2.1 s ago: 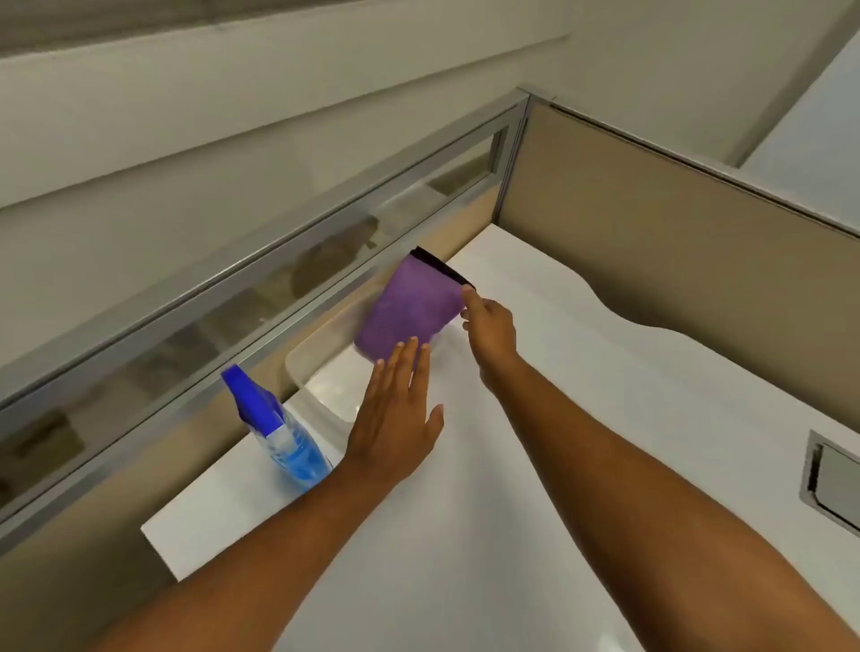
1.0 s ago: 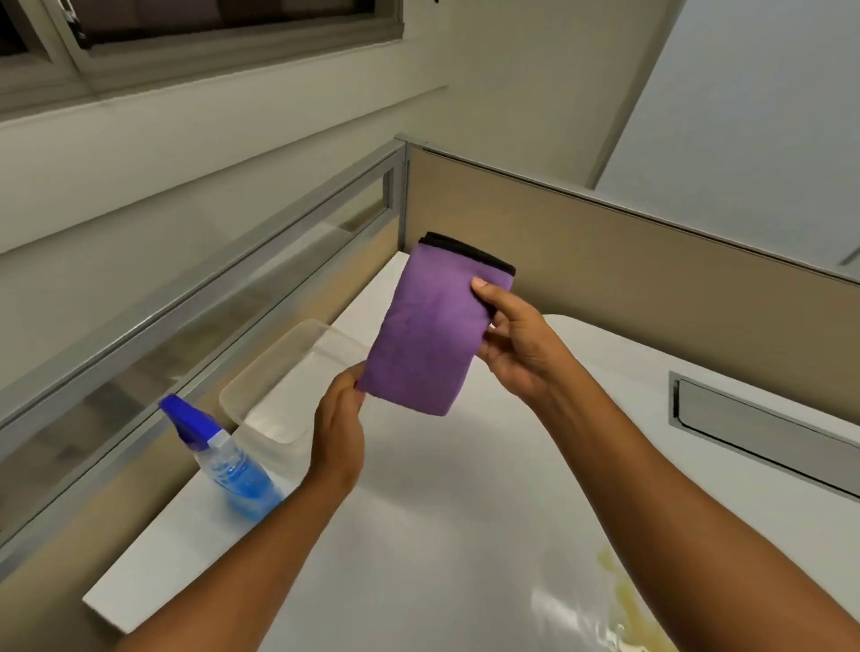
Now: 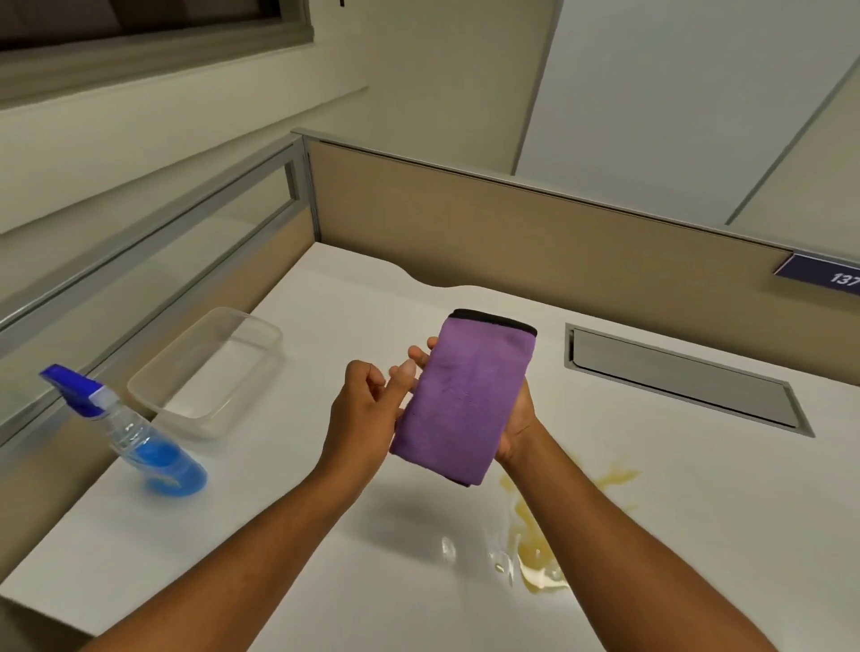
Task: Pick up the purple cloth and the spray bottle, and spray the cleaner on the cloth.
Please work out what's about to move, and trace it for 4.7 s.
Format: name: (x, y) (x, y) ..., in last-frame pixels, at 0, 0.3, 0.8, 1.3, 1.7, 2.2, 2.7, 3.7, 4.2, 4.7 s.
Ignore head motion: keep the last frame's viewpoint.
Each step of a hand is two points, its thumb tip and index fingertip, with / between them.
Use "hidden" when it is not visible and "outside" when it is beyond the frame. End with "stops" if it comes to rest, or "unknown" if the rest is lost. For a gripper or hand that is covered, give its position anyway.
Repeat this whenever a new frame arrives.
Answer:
purple cloth with black trim: (465, 397) (439, 393) (357, 389) (322, 397) (355, 394) (428, 412) (456, 415) (454, 401) (450, 401) (458, 408)
spray bottle with blue trigger head: (133, 436) (133, 436) (133, 436) (127, 472) (202, 494) (416, 414) (433, 396) (431, 433) (405, 447) (429, 477)
left hand: (407, 363)/(386, 390) (242, 439)/(165, 420) (129, 424)/(50, 394) (151, 416)/(128, 398) (266, 412)/(252, 430) (423, 419)/(397, 441) (445, 406)/(425, 411) (444, 443)/(423, 459) (425, 457)/(408, 472) (450, 488)/(430, 516)
right hand: (465, 338)/(422, 351) (429, 345)/(387, 359) (339, 342)/(295, 367) (299, 349)/(262, 377) (337, 340)/(297, 368) (422, 353)/(378, 372) (448, 352)/(415, 370) (440, 346)/(397, 369) (446, 351)/(403, 369) (458, 359)/(414, 374)

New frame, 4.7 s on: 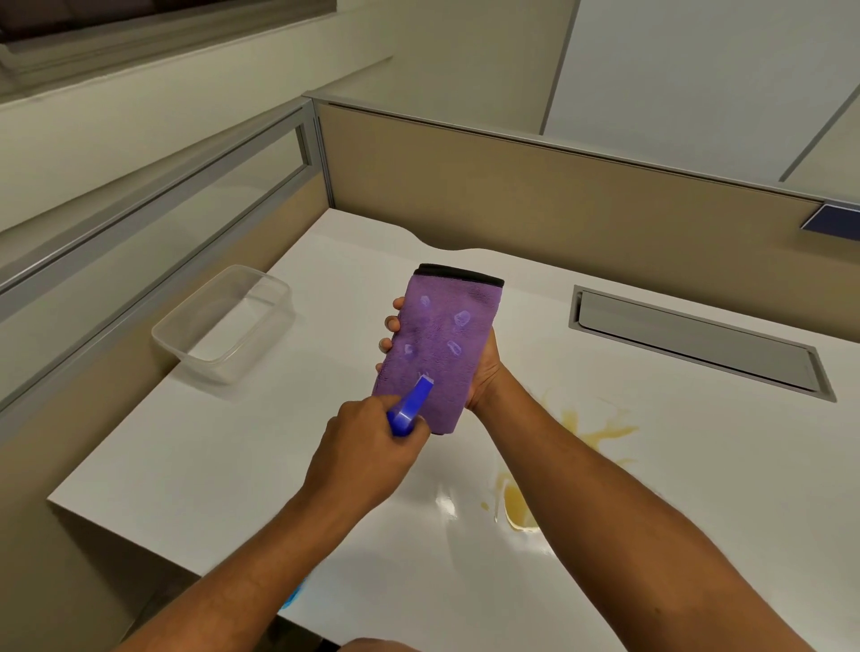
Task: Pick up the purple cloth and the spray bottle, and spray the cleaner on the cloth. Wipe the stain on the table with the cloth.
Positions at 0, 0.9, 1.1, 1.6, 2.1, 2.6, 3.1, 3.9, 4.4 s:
purple cloth with black trim: (439, 348) (385, 371) (347, 367) (344, 368) (483, 466) (587, 552) (601, 462) (619, 439) (596, 529)
spray bottle with blue trigger head: (407, 409) (157, 400) (143, 391) (156, 384) (151, 404) hidden hidden hidden hidden
left hand: (423, 416)/(400, 437) (171, 346)/(179, 340) (150, 340)/(159, 330) (171, 353)/(154, 341) (343, 469)/(343, 426) (448, 455)/(460, 376) (448, 449)/(460, 381) (449, 443)/(460, 379) (450, 442)/(460, 377)
right hand: (441, 303)/(396, 314) (378, 328)/(331, 345) (337, 323)/(293, 342) (339, 322)/(295, 338) (494, 409)/(450, 412) (599, 489)/(557, 481) (615, 394)/(586, 435) (621, 419)/(626, 404) (603, 509)/(607, 482)

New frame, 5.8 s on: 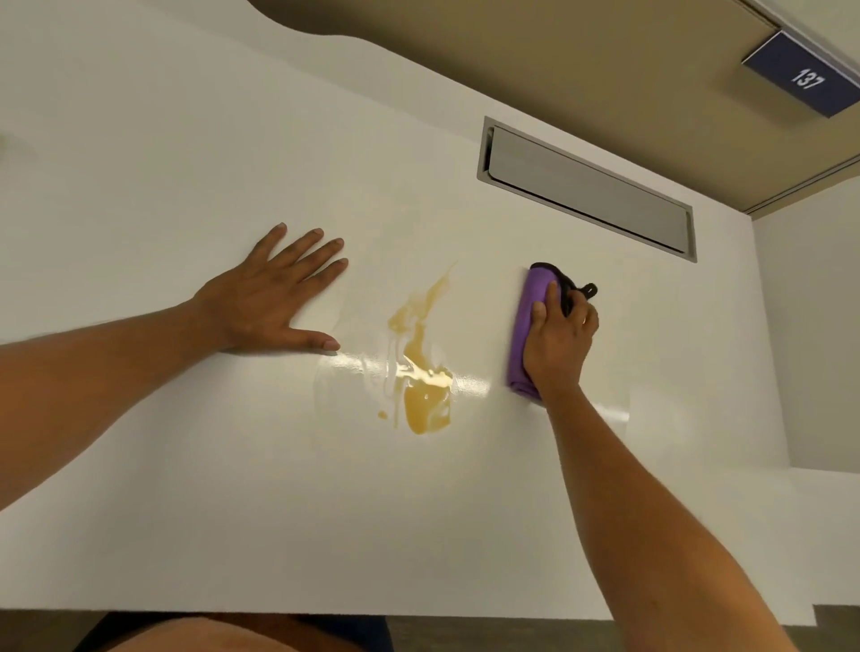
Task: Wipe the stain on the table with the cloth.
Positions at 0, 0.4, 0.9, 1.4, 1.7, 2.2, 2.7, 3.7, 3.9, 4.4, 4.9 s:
purple cloth with black trim: (540, 331) (473, 388) (421, 287) (502, 269) (453, 371) (450, 292) (530, 340) (390, 367) (419, 480) (434, 351) (566, 445)
left hand: (336, 344)/(344, 254) (337, 341)/(343, 252) (338, 340)/(345, 252) (340, 334)/(345, 250) (338, 340)/(343, 251) (340, 345)/(345, 250) (337, 353)/(344, 253) (335, 341)/(338, 255) (335, 341)/(335, 256) (329, 309)/(333, 257) (334, 323)/(335, 256)
right hand: (541, 308)/(557, 291) (467, 362)/(477, 331) (414, 273)/(410, 243) (492, 249)/(500, 225) (449, 358)/(439, 319) (440, 276)/(446, 246) (522, 317)/(536, 291) (378, 346)/(394, 311) (412, 455)/(428, 415) (427, 330)/(443, 303) (570, 425)/(589, 401)

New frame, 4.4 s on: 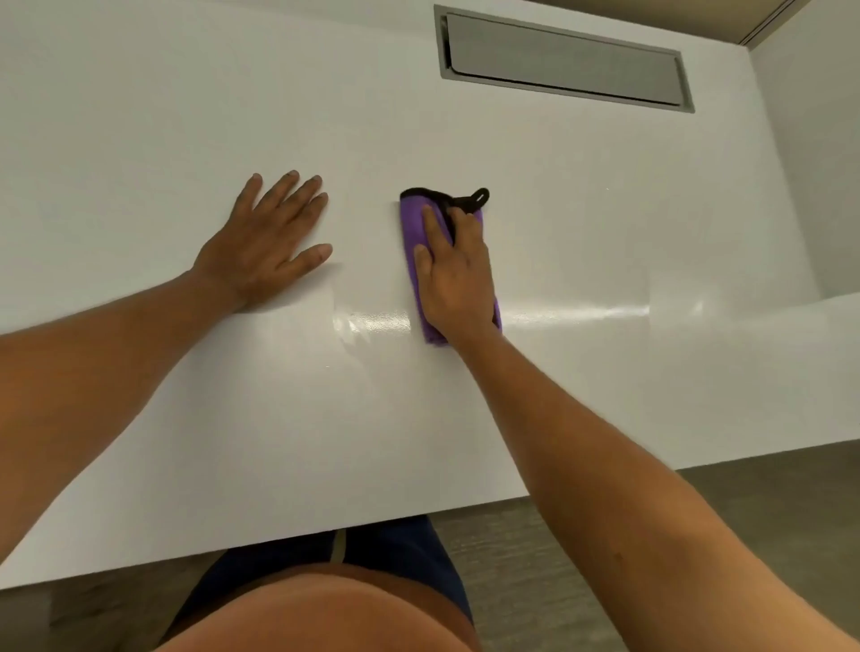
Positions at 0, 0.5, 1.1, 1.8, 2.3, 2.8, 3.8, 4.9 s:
purple cloth with black trim: (442, 265) (593, 325) (523, 363) (448, 275) (485, 170) (566, 227) (502, 415) (623, 254)
left hand: (328, 244)/(317, 195) (337, 259)/(318, 193) (334, 257)/(319, 195) (335, 261)/(319, 194) (337, 259)/(320, 191) (339, 267)/(319, 192) (334, 261)/(313, 188) (338, 268)/(319, 195)
right hand: (430, 245)/(439, 214) (593, 304)/(607, 277) (517, 342)/(523, 309) (431, 258)/(428, 223) (478, 152)/(484, 127) (568, 208)/(582, 184) (488, 403)/(497, 363) (619, 235)/(629, 212)

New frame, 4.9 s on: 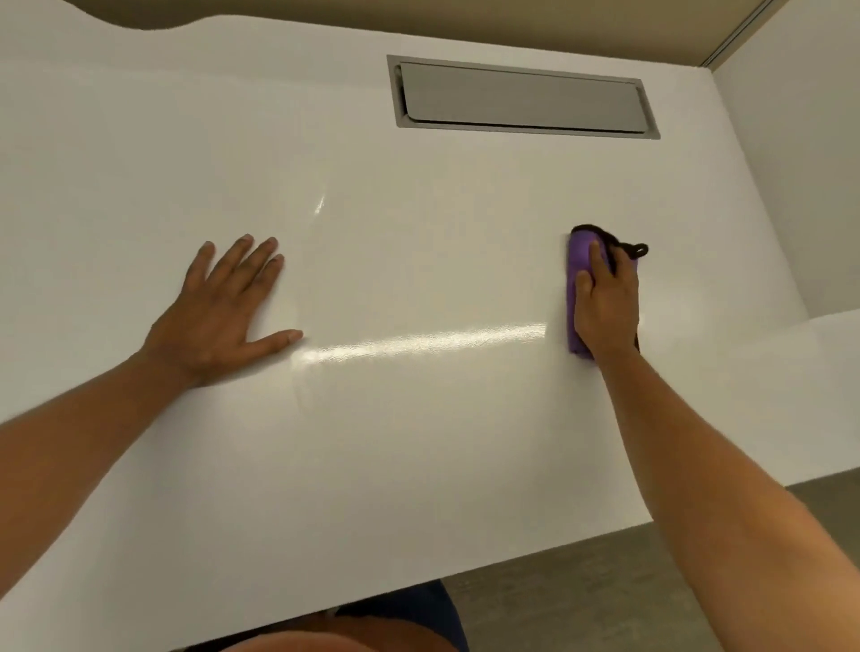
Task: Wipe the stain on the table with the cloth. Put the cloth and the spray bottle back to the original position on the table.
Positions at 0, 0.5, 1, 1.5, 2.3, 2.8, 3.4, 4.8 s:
purple cloth with black trim: (594, 292) (383, 383) (557, 318) (410, 304) (386, 407) (368, 402) (161, 339) outside
left hand: (295, 331)/(275, 256) (292, 324)/(276, 256) (294, 328)/(275, 257) (295, 328)/(274, 256) (294, 332)/(271, 254) (273, 332)/(270, 328) (34, 286)/(181, 250) outside
right hand: (588, 273)/(597, 248) (359, 386)/(348, 345) (550, 301)/(557, 275) (389, 297)/(386, 261) (392, 372)/(421, 368) (383, 370)/(401, 358) (199, 339)/(177, 348) outside

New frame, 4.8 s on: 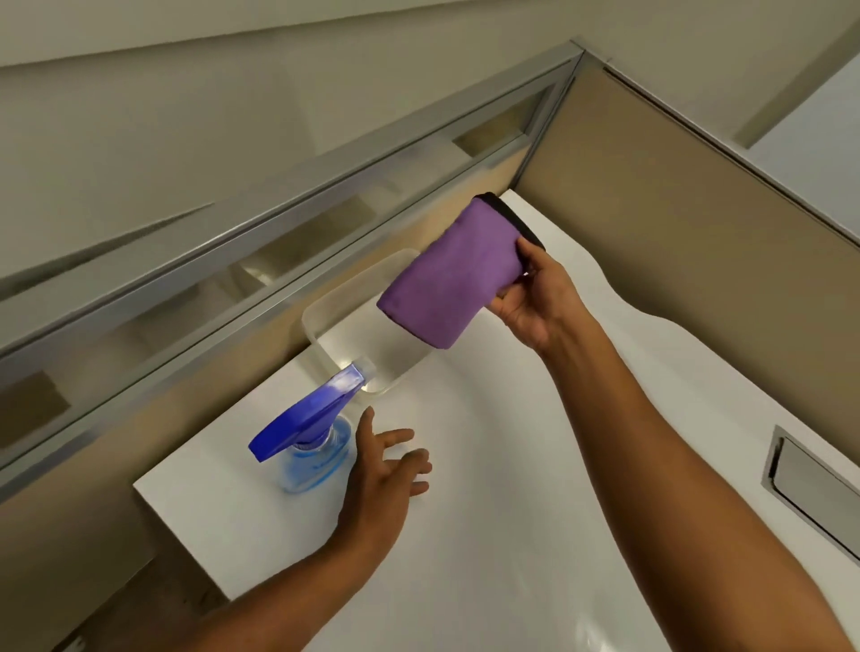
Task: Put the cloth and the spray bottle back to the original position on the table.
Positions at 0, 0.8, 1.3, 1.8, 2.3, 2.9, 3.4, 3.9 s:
purple cloth with black trim: (460, 273) (429, 278) (425, 281) (436, 282) stops
spray bottle with blue trigger head: (313, 438) (313, 438) (313, 438) (313, 438) (308, 439) (420, 266) (398, 290) (384, 302)
left hand: (421, 450)/(381, 402) (447, 383)/(430, 357) (450, 397)/(423, 365) (393, 513)/(390, 449) (326, 489)/(287, 428) (407, 345)/(359, 262) (399, 340)/(362, 277) (386, 358)/(343, 286)
right hand: (510, 246)/(495, 244) (467, 249)/(476, 241) (467, 258)/(461, 265) (389, 417)/(385, 384) (299, 462)/(288, 410) (401, 270)/(439, 232) (373, 288)/(409, 264) (356, 309)/(398, 278)

